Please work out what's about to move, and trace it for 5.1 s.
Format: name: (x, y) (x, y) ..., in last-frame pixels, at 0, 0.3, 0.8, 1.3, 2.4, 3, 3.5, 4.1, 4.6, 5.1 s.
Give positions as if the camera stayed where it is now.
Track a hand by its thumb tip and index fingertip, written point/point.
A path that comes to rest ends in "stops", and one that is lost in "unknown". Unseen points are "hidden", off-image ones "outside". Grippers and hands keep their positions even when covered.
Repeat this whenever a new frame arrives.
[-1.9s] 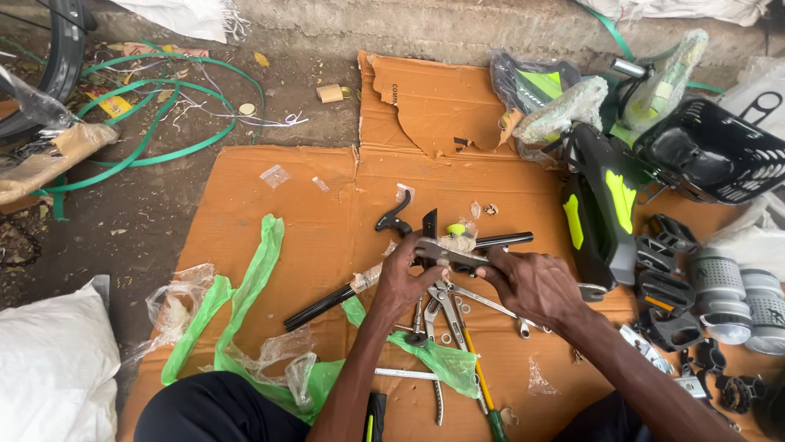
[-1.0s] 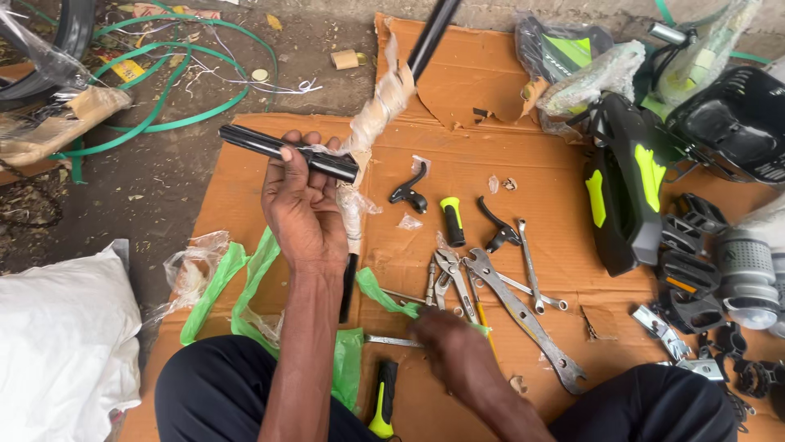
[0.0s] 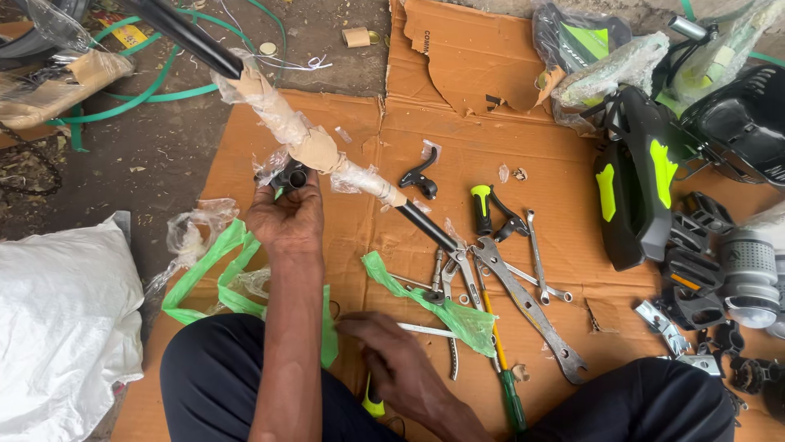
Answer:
black handlebar with stem and wrapping: (316, 150) (327, 171) (330, 191) (333, 188) (439, 202) (444, 242) (458, 255) (439, 247) (477, 220) (546, 216)
small metal wedge nut: (433, 296) (437, 300) hidden hidden hidden hidden hidden hidden (422, 198) (393, 178)
left hand: (270, 178)/(276, 159) (293, 185)/(301, 168) (301, 185)/(307, 173) (317, 188)/(320, 177) (396, 205)/(403, 200) (406, 212)/(411, 212) (420, 209)/(428, 212) (411, 207)/(420, 206) (404, 190)/(427, 189) (380, 176)/(393, 167)
right hand: (377, 356)/(352, 328) (442, 304)/(434, 294) (475, 281)/(477, 277) (477, 346)/(481, 330) (429, 253)/(463, 200) (490, 231)/(495, 220) (439, 200)/(441, 189) (442, 192)/(437, 188) (469, 230)/(479, 216) (568, 228)/(531, 210)

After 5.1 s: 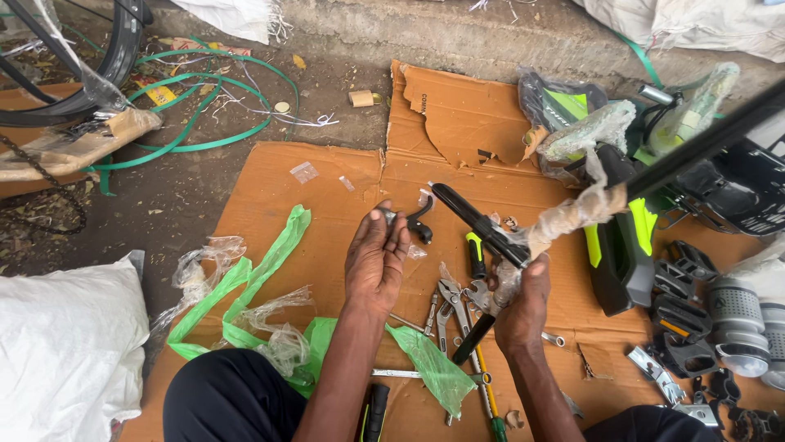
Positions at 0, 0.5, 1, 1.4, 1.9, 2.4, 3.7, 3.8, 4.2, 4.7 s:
black handlebar with stem and wrapping: (525, 252) (511, 259) (497, 257) (497, 253) (485, 261) (493, 271) (494, 270) (495, 268) (501, 275) (493, 274)
small metal wedge nut: (388, 217) (392, 199) (392, 193) (386, 197) (391, 188) hidden (399, 197) (397, 196) hidden hidden
left hand: (374, 215)/(387, 207) (368, 189)/(397, 194) (360, 181)/(399, 195) (356, 182)/(400, 197) (370, 177)/(401, 186) (386, 178)/(406, 178) (390, 192)/(402, 187) (390, 193)/(403, 187) (404, 181)/(411, 194) (417, 168)/(416, 187)
right hand: (544, 263)/(512, 246) (502, 284)/(513, 241) (490, 284)/(494, 238) (488, 280)/(501, 237) (464, 284)/(475, 254) (468, 291)/(484, 264) (482, 294)/(458, 319) (475, 304)/(478, 307) (478, 312)/(485, 320) (459, 327)/(471, 338)

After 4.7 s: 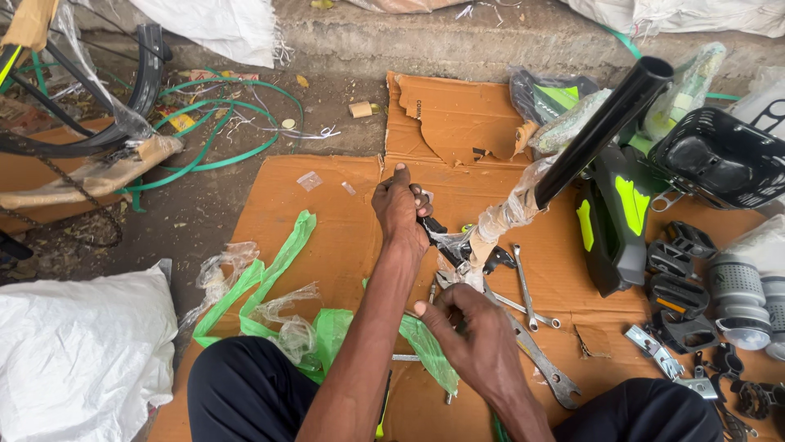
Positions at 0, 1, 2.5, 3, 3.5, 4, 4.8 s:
black handlebar with stem and wrapping: (476, 258) (474, 247) (468, 234) (466, 234) (466, 237) (465, 237) (451, 237)
left hand: (399, 164)/(401, 183) (387, 160)/(397, 189) (390, 163)/(388, 184) (387, 163)/(385, 183) (389, 165)/(387, 186) (387, 166)/(386, 186) (364, 174)/(374, 193)
right hand: (435, 301)/(450, 313) (431, 294)/(454, 298) (427, 290)/(452, 294) (430, 281)/(451, 280) (442, 263)/(459, 272) (446, 257)/(458, 288) (440, 292)/(478, 268)

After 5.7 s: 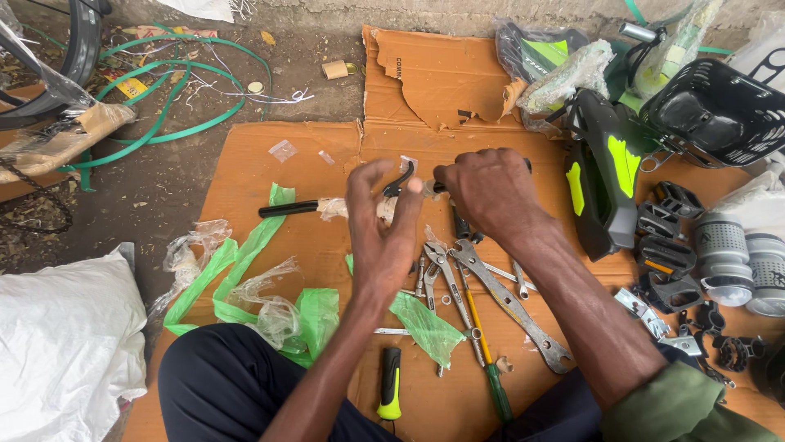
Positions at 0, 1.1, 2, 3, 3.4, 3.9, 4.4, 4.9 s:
black handlebar with stem and wrapping: (390, 206) (337, 206) (336, 203) (342, 201) (337, 205) (329, 205) (321, 199) (326, 205)
black brake lever: (396, 183) hidden hidden (472, 143) (435, 165) (386, 191) (386, 187) (439, 179)
black brake lever: hidden (480, 219) (396, 266) stops
black and neon green handlebar grip: (460, 223) (460, 223) (460, 223) (460, 223) (460, 223) (460, 223) (490, 218) (485, 226)
left hand: (419, 194)/(391, 164) (442, 201)/(416, 198) (425, 188)/(397, 193) (421, 175)/(403, 181) (421, 216)/(419, 143) (405, 185)/(399, 162) (422, 198)/(406, 176) (440, 176)/(411, 197)
right hand: (453, 182)/(452, 181) (475, 234)/(489, 232) (401, 206)/(404, 204) (438, 174)/(455, 167) (405, 197)/(424, 177) (549, 159)/(542, 163) (494, 230)/(483, 217) (472, 244)/(484, 217)

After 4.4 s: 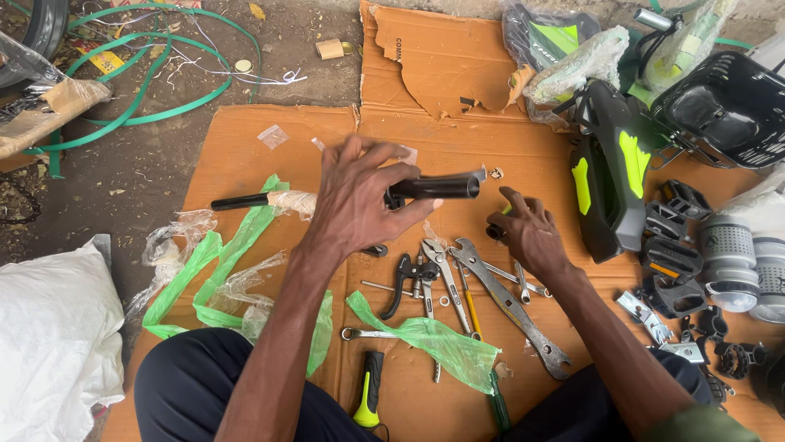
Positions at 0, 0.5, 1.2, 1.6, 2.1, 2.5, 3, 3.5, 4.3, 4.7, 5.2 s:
large flat steel spanner: (510, 307) (510, 307) (510, 307) (510, 307) (510, 307) (510, 307) (510, 307) (510, 307) (502, 310) (720, 246) (605, 237)
small metal wedge nut: (379, 250) hidden hidden hidden (354, 236) hidden hidden hidden (371, 262) (370, 252) (365, 261)
black brake lever: (395, 194) (456, 187) (443, 181) (442, 177) (444, 174) (449, 171) (455, 169) (452, 171) (401, 179) (411, 148) (408, 150)
black and neon green handlebar grip: (502, 223) (518, 253) (492, 212) (494, 207) (500, 213) (472, 197) (488, 190) (498, 201) (512, 156) (503, 136) (490, 138)
left hand: (434, 206)/(416, 181) (455, 183)/(422, 204) (429, 172)/(412, 205) (427, 173)/(415, 202) (430, 170)/(419, 200) (438, 165)/(427, 185) (440, 161)/(428, 191) (435, 158)/(428, 184) (405, 190)/(406, 156) (398, 173)/(390, 147) (396, 175)/(383, 149)
right hand: (502, 233)/(491, 218) (490, 263)/(503, 231) (485, 223)/(476, 188) (487, 245)/(473, 207) (450, 211)/(482, 236) (510, 192)/(476, 169) (473, 206)/(488, 184) (479, 164)/(488, 159) (515, 345)/(522, 338) (615, 328)/(617, 310) (556, 328)/(567, 314)

